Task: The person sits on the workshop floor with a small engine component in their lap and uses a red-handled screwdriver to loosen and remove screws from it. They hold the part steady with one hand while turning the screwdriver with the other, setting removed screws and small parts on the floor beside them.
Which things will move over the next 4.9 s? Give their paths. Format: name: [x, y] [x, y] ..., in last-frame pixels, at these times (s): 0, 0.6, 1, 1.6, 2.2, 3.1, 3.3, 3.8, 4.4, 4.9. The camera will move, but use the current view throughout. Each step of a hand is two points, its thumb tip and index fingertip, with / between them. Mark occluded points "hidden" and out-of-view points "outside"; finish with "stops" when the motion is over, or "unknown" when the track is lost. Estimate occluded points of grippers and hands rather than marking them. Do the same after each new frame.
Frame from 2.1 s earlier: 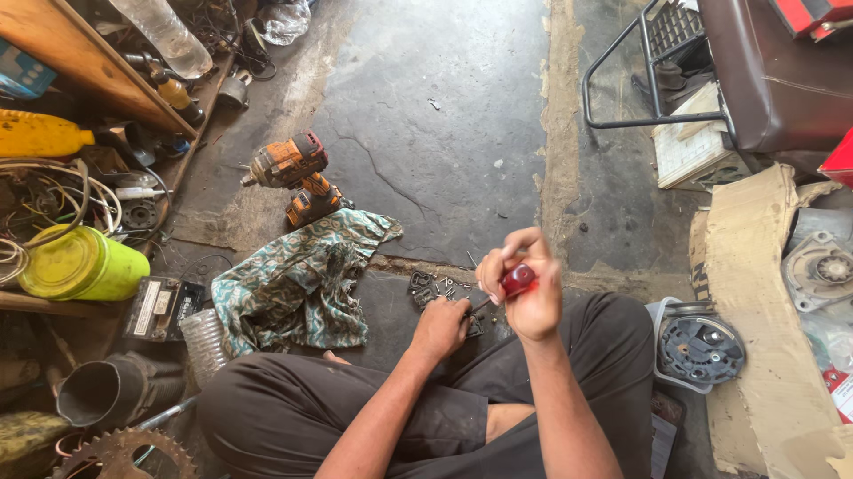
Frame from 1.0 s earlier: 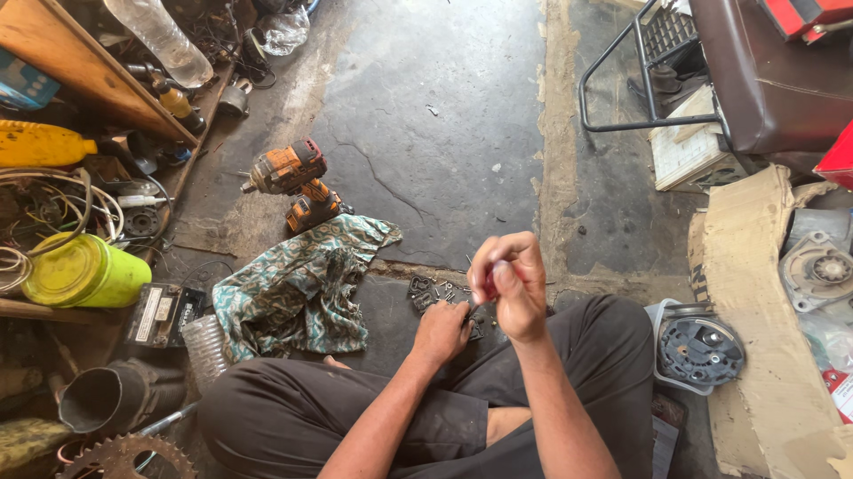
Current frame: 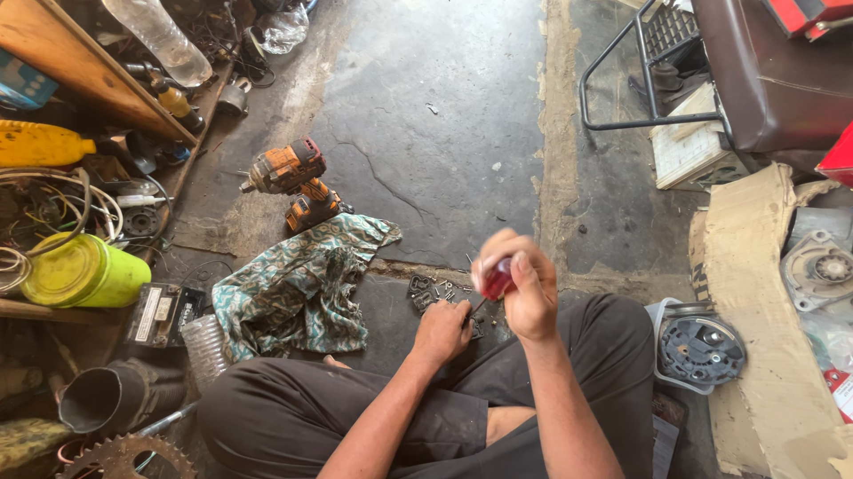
red-handled screwdriver: [494, 282] [493, 280] [492, 282] [512, 278] [518, 297] [510, 278] [513, 276] [537, 280] [567, 289] [527, 302]
left hand: [472, 323]/[464, 316] [473, 321]/[463, 316] [472, 322]/[463, 316] [471, 323]/[462, 317] [475, 320]/[467, 315] [477, 322]/[464, 310] [473, 324]/[465, 314] [475, 321]/[467, 312] [449, 303]/[447, 288] [447, 329]/[452, 315]
right hand: [522, 259]/[493, 270] [522, 247]/[483, 268] [520, 266]/[488, 279] [558, 242]/[505, 251] [482, 299]/[485, 287] [480, 301]/[483, 294] [481, 291]/[486, 283] [513, 296]/[508, 292] [533, 290]/[529, 298] [499, 297]/[499, 299]

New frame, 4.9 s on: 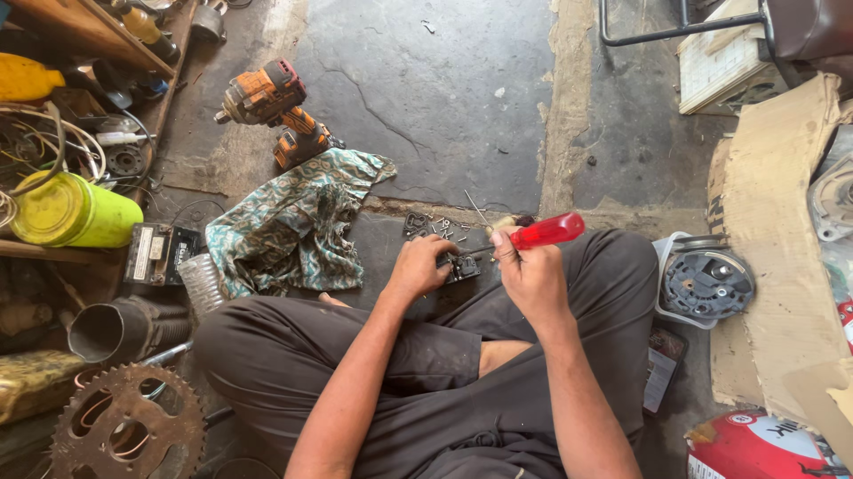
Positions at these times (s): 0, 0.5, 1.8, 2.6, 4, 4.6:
red-handled screwdriver: [525, 238] [515, 238] [481, 235] [482, 229] [461, 232] [465, 227]
left hand: [448, 268]/[453, 255] [450, 265]/[455, 257] [468, 286]/[460, 254] stops
right hand: [495, 233]/[496, 236] [486, 236]/[486, 239] [502, 204]/[480, 211] [495, 203]/[490, 205] [462, 205]/[450, 234] [476, 193]/[462, 193]

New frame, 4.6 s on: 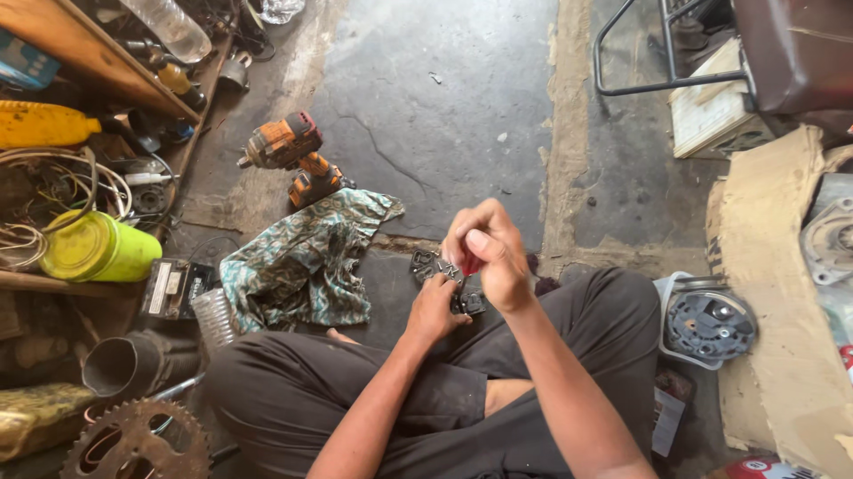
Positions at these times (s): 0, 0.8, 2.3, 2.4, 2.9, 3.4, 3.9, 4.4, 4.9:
red-handled screwdriver: [471, 266] [479, 268] [479, 253] [485, 258] [494, 265] [485, 261] [504, 255] stops
right hand: [481, 234]/[468, 234] [492, 236]/[479, 229] [503, 218]/[487, 223] [508, 217]/[486, 229] [525, 218]/[507, 247] [522, 243]/[495, 243] [530, 213]/[504, 244] [529, 213]/[500, 241] [541, 211]/[505, 238]

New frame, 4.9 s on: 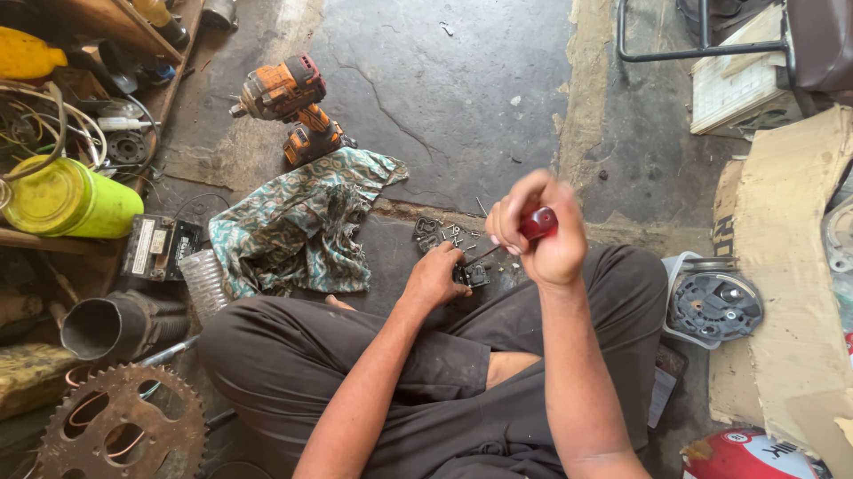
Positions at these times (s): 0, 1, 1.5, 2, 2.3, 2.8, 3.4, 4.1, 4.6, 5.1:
red-handled screwdriver: [528, 229] [531, 225] [527, 220] [510, 221] [514, 231] [528, 228] [514, 234] [561, 260] [546, 271] [537, 266]
left hand: [467, 295]/[460, 264] [472, 283]/[463, 262] [477, 265]/[484, 251] [487, 266]/[471, 253] [482, 262]/[488, 245] [461, 276]/[464, 258] [465, 267]/[464, 260] [470, 249]/[460, 256] [457, 272]/[472, 264] [455, 278]/[473, 274]
right hand: [568, 183]/[525, 210] [600, 199]/[538, 199] [590, 205]/[525, 203] [505, 218]/[531, 205] [505, 243]/[508, 210] [503, 235]/[508, 204] [485, 246]/[491, 241] [525, 250]/[535, 256] [510, 266]/[521, 272] [504, 262]/[519, 266]

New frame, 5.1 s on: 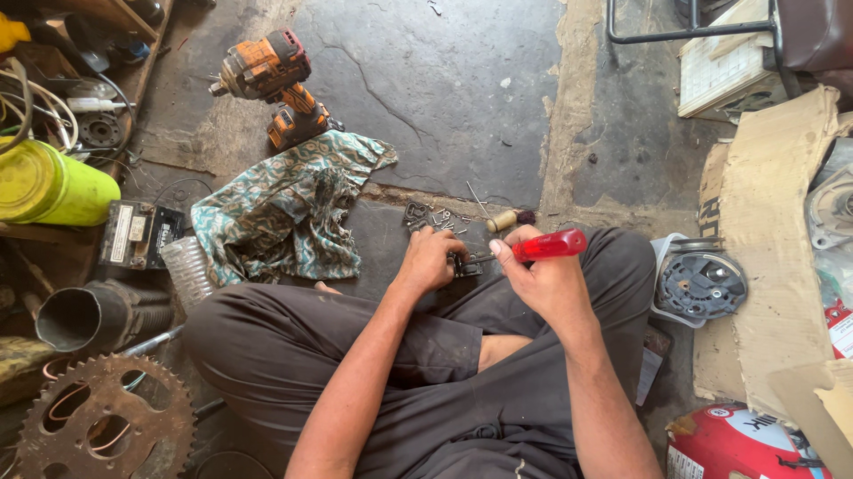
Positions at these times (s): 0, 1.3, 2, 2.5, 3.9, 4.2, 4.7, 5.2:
red-handled screwdriver: [528, 249] [499, 252] [496, 241] [507, 238] [492, 238] [519, 240] [519, 238] [525, 244]
left hand: [446, 265]/[464, 259] [457, 286]/[455, 253] [463, 286]/[457, 254] stops
right hand: [495, 245]/[510, 249] [512, 233]/[501, 252] [530, 217]/[509, 222] [539, 211]/[510, 230] [514, 215]/[500, 214] [529, 216]/[510, 240] [531, 215]/[512, 240] [535, 226]/[518, 256]

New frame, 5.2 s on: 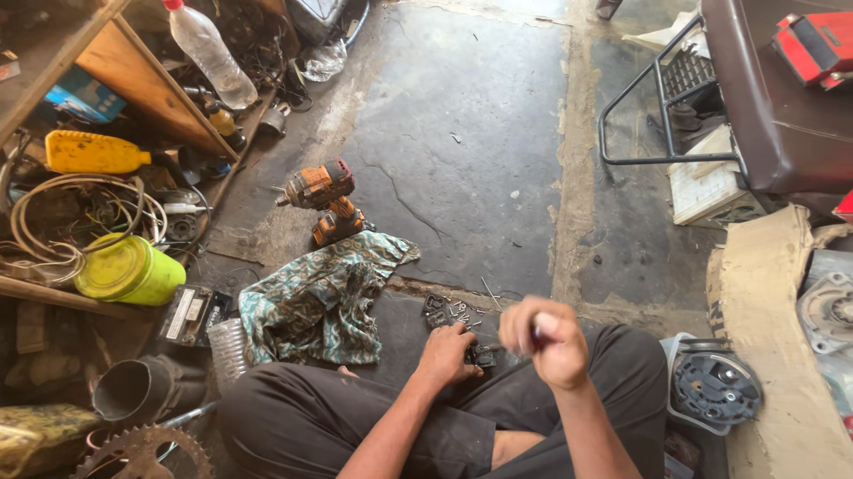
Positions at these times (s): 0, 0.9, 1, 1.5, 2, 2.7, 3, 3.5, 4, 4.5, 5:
red-handled screwdriver: [532, 335] [521, 340] [517, 336] [521, 329] [515, 352] [520, 330] [526, 338] [530, 324] [529, 320] [521, 328] [507, 326]
right hand: [540, 318]/[526, 347] [524, 318]/[519, 357] [523, 321]/[510, 346] [517, 308]/[507, 331] [511, 350]/[503, 375] [560, 314]/[539, 313] [545, 309]/[520, 332] [563, 298]/[523, 314] [569, 306]/[534, 299] [540, 306]/[526, 306] [517, 297]/[510, 310]

